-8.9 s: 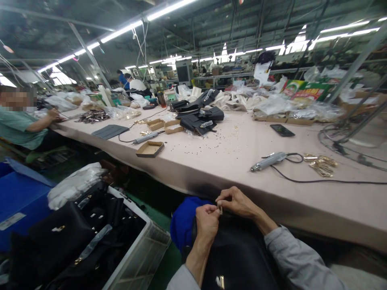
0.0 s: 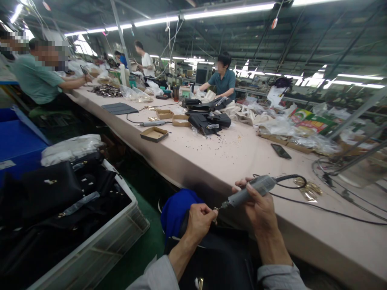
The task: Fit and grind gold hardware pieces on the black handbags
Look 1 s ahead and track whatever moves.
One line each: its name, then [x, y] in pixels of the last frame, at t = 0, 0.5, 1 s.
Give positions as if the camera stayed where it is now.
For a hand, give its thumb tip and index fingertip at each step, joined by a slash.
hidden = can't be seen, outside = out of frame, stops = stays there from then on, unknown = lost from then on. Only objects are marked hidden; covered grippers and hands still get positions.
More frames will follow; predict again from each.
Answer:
grey corded electric screwdriver: [250, 192] [245, 195] [239, 194]
left hand: [216, 211]/[215, 219] [217, 213]/[216, 220] [220, 223]/[219, 222]
right hand: [248, 185]/[249, 180] [233, 192]/[236, 182] [223, 193]/[227, 189]

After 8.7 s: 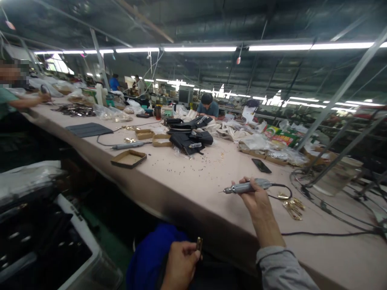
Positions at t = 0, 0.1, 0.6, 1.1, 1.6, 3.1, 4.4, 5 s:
grey corded electric screwdriver: hidden [246, 196] [240, 233] [237, 233] [237, 235] [224, 226] [226, 229] [235, 243]
black handbag with gold clasp: [221, 276] outside outside outside outside outside stops
gold hardware piece: [199, 245] [202, 244] [204, 254] [204, 254] [203, 254] [206, 260] stops
left hand: [206, 247]/[204, 256] [206, 249]/[206, 259] [204, 260]/[208, 266] [202, 263]/[207, 266] [204, 266]/[208, 265] [208, 268]/[212, 265] [205, 271]/[213, 268] [206, 270]/[214, 270]

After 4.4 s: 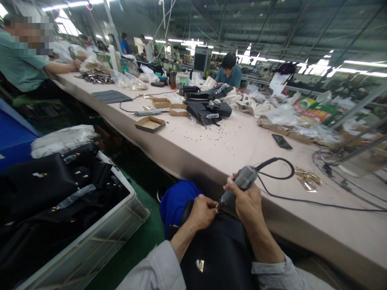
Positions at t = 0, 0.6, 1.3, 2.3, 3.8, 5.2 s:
grey corded electric screwdriver: [239, 184] [246, 193] [232, 198] [228, 196] [260, 170] [263, 169]
black handbag with gold clasp: [216, 252] [217, 253] [220, 258] hidden [218, 245] hidden
left hand: [216, 211]/[223, 211] [216, 211]/[223, 212] [221, 209]/[216, 215] unknown
right hand: [229, 179]/[233, 175] [234, 189]/[239, 183] [220, 208]/[218, 197] [215, 210]/[213, 198] [255, 170]/[260, 167] unknown

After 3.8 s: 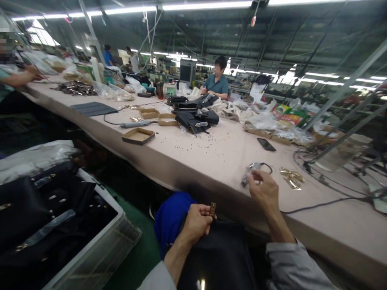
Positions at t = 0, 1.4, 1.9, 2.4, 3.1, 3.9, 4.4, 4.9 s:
black handbag with beige zipper: hidden hidden hidden outside outside outside [212, 278] [222, 265]
left hand: [212, 220]/[216, 216] [256, 252]/[245, 243] unknown

